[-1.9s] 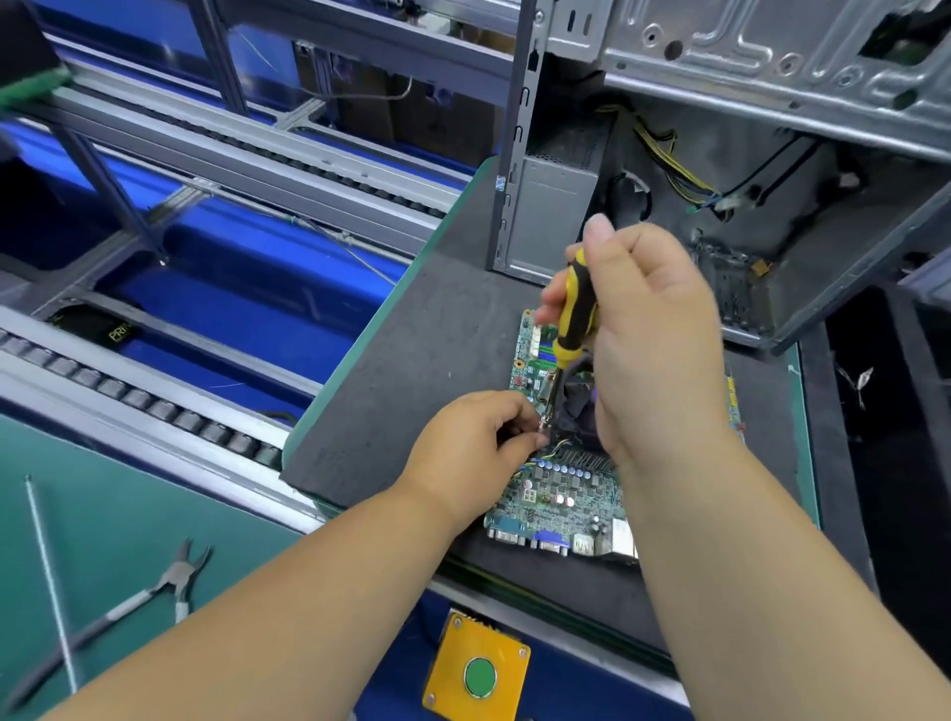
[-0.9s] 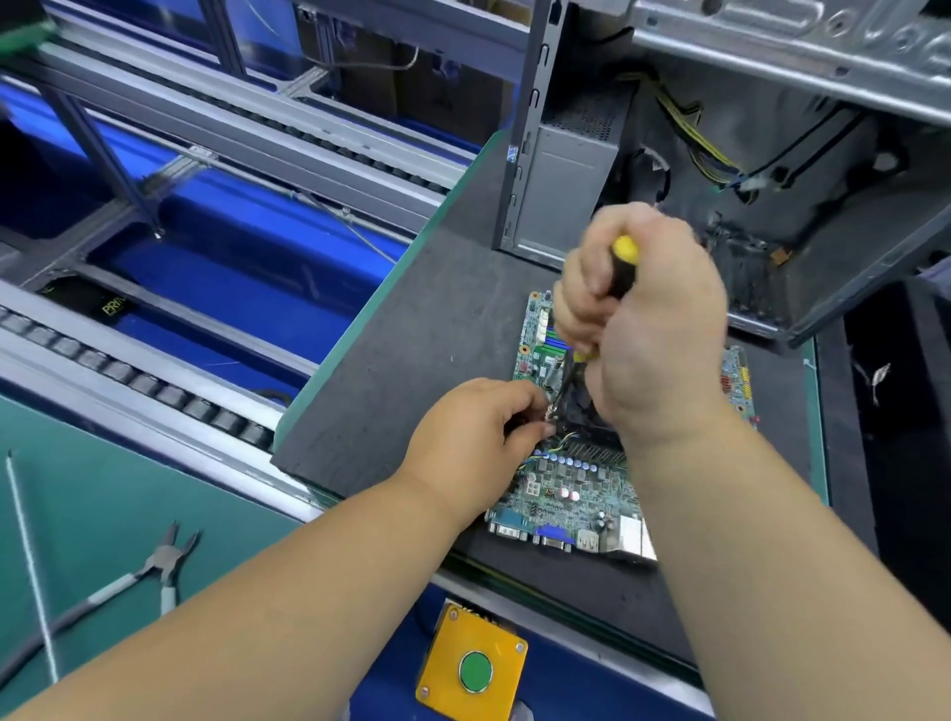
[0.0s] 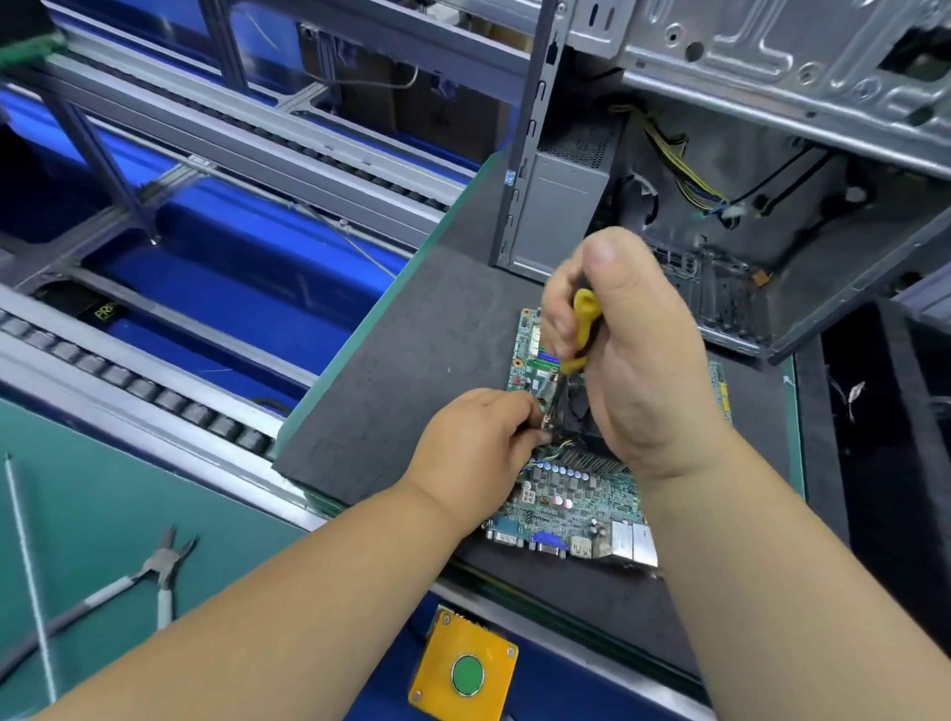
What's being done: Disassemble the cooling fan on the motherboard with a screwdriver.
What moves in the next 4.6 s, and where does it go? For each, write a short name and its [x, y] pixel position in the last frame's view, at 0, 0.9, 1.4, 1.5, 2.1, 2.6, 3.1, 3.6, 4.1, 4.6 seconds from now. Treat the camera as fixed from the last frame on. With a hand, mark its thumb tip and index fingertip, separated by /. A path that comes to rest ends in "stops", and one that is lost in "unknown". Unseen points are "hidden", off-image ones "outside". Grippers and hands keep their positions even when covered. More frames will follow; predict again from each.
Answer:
yellow and black screwdriver: [575, 349] [575, 363] [575, 371] [577, 368] [625, 364] outside [900, 470] [855, 494] [842, 483] [829, 471]
left hand: [540, 432]/[527, 429] [538, 434]/[526, 448] [549, 435]/[529, 439] [547, 436]/[528, 437] [546, 439]/[523, 439] [536, 448]/[544, 438] [598, 368]/[624, 361] [626, 384]/[660, 365] [874, 447]/[864, 308] [530, 382]/[548, 369]
right hand: [583, 249]/[568, 292] [562, 295]/[559, 338] [561, 288]/[579, 336] [573, 271]/[578, 309] [622, 261]/[608, 327] outside/[937, 346] [855, 491]/[884, 505] [810, 504]/[842, 525] [911, 234]/[717, 243] [589, 316]/[634, 317]

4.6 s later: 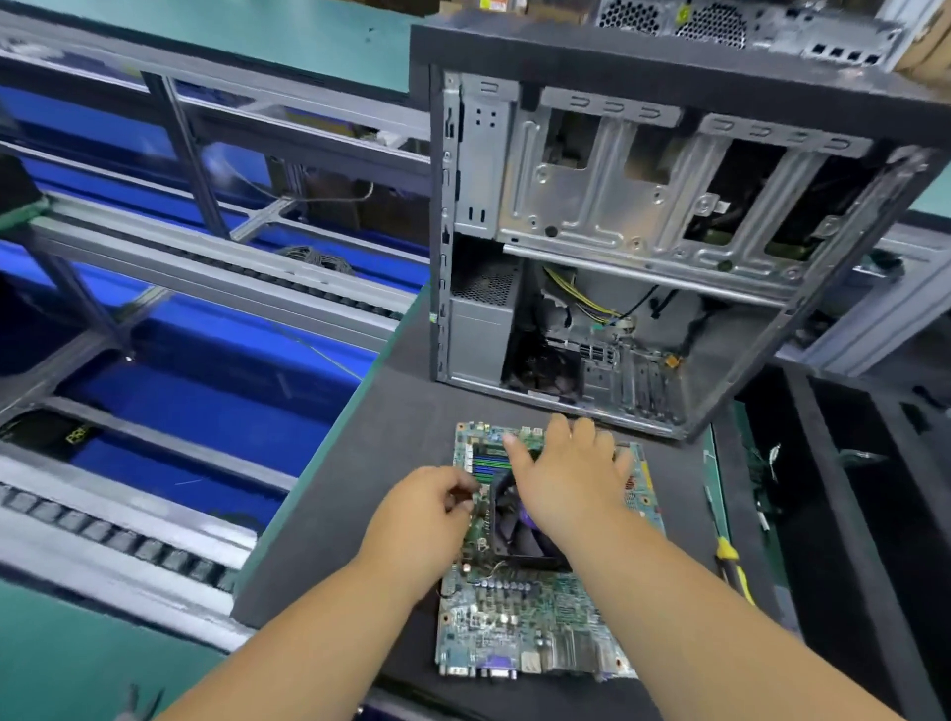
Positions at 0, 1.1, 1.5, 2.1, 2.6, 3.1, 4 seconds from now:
yellow and black screwdriver: [727, 553] hidden hidden [734, 544] [756, 522] [744, 516] [651, 517]
green motherboard with black cooling fan: [547, 553] [547, 553] [547, 553] [547, 553] [570, 569] [600, 573] [590, 627]
left hand: [466, 497]/[480, 482] outside [360, 569]/[375, 521] [604, 528]/[497, 487] [571, 542]/[505, 480] [572, 536]/[595, 459] [474, 579]/[437, 515]
right hand: [511, 431]/[556, 420] [242, 603]/[222, 574] [609, 460]/[596, 444] [715, 553]/[740, 538] [745, 525]/[729, 512] [711, 525]/[712, 523] [605, 584]/[604, 483]

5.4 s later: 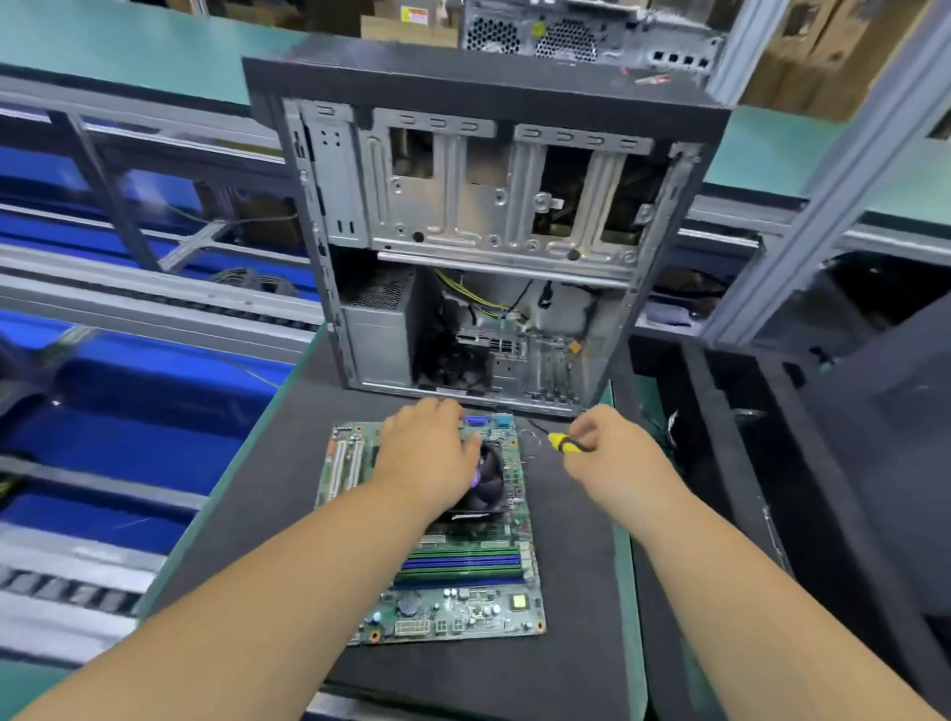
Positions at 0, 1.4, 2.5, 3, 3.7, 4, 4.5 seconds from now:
yellow and black screwdriver: [562, 443] [547, 418] [545, 421] [543, 426] [550, 437] [560, 422] [547, 416]
left hand: [476, 426]/[458, 412] [480, 423]/[455, 441] [486, 425]/[451, 424] [485, 427]/[450, 426] [482, 434]/[455, 426] [481, 430]/[450, 429] [480, 425]/[449, 432]
right hand: [572, 453]/[572, 438] [539, 400]/[549, 399] [547, 398]/[549, 402] [550, 401]/[535, 401] [567, 413]/[573, 418] [548, 411]/[574, 406] [537, 400]/[563, 405]

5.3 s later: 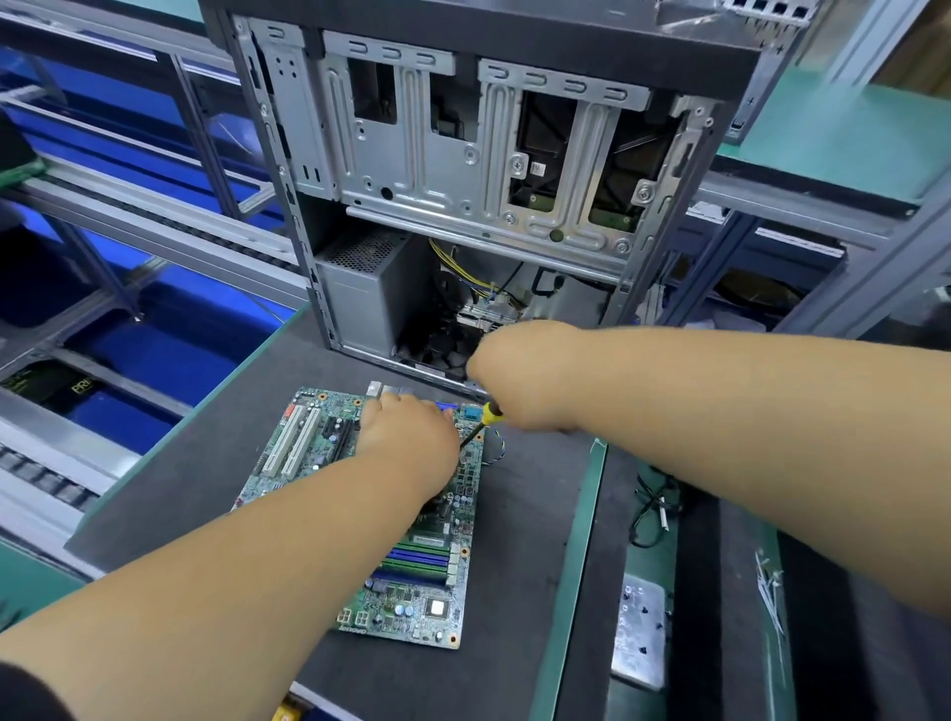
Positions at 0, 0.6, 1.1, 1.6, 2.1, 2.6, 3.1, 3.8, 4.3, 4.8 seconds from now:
yellow and black screwdriver: [490, 413] [482, 407] [488, 419] [490, 433] [499, 432] [481, 431] [535, 412] [533, 487] [515, 492] [482, 491]
left hand: [435, 410]/[413, 400] [434, 416]/[415, 403] [436, 410]/[409, 398] [437, 412]/[413, 412] [431, 410]/[420, 416] [424, 410]/[420, 416] [461, 480]/[441, 434] [445, 473]/[440, 435] [431, 512]/[407, 431] [432, 509]/[398, 418]
right hand: [509, 385]/[515, 391] [508, 373]/[503, 382] [506, 410]/[524, 409] [489, 422]/[508, 429] [496, 421]/[525, 448] [484, 408]/[497, 420] [536, 404]/[584, 434] [542, 485]/[552, 485] [526, 471]/[534, 480] [479, 485]/[493, 472]

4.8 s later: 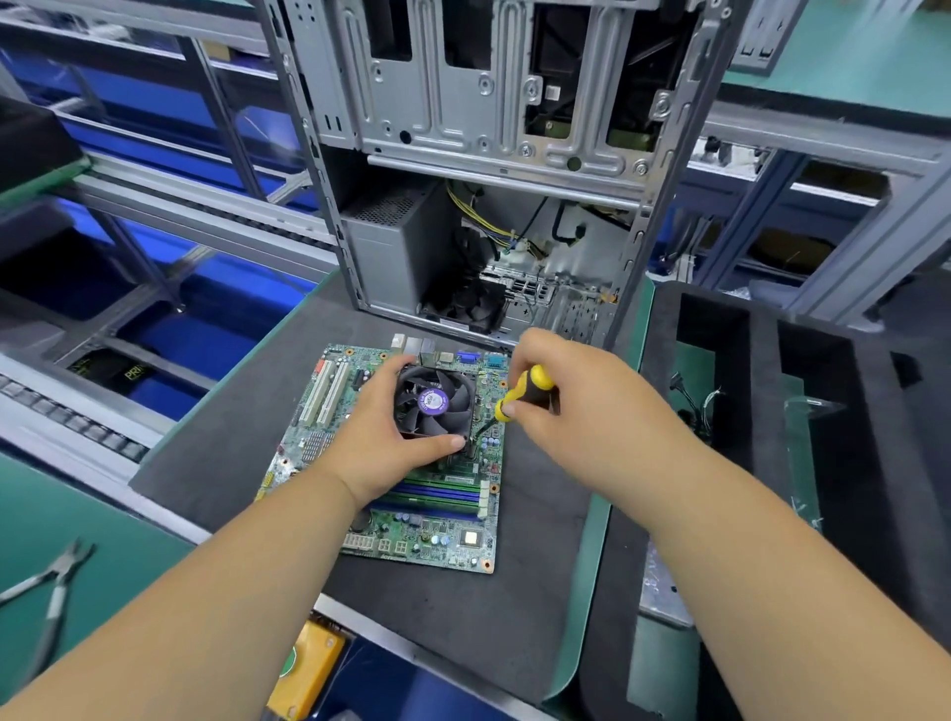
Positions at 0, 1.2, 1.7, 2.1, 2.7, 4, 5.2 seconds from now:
yellow and black screwdriver: [507, 407] [489, 395] [489, 408] [500, 388] [510, 396] [473, 406] [497, 402]
left hand: [460, 444]/[425, 360] [472, 443]/[448, 358] [464, 441]/[445, 365] [476, 443]/[451, 355] [469, 444]/[447, 361] [479, 434]/[455, 376] [478, 435]/[455, 375]
right hand: [503, 403]/[517, 387] [502, 391]/[520, 369] [533, 376]/[541, 387] [504, 383]/[529, 389] [509, 400]/[542, 403] [511, 379]/[531, 394] [504, 403]/[530, 416]

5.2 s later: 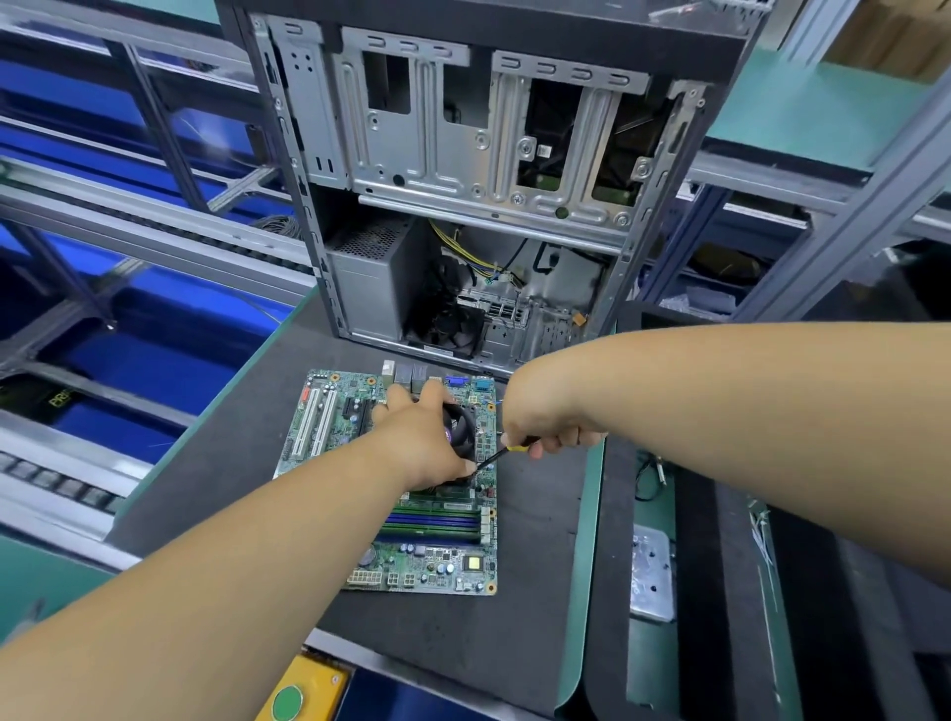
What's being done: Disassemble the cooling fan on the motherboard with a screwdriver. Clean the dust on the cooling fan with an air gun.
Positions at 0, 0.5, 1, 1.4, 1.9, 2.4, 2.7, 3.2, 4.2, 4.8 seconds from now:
yellow and black screwdriver: [514, 444] [521, 437] [507, 461] [564, 448] [568, 473] [593, 503] [596, 510] [542, 545] hidden hidden
left hand: [476, 463]/[450, 405] [476, 463]/[447, 405] [476, 464]/[446, 406] [485, 474]/[449, 404] [484, 475]/[448, 403] [484, 479]/[448, 392] [462, 491]/[438, 416] [271, 519]/[269, 465] outside outside
right hand: [507, 436]/[536, 449] [515, 429]/[536, 441] [530, 453]/[553, 474] [547, 459]/[561, 479] [554, 505]/[568, 456] [584, 519]/[601, 479] [582, 525]/[594, 510] [350, 473]/[335, 440] outside outside

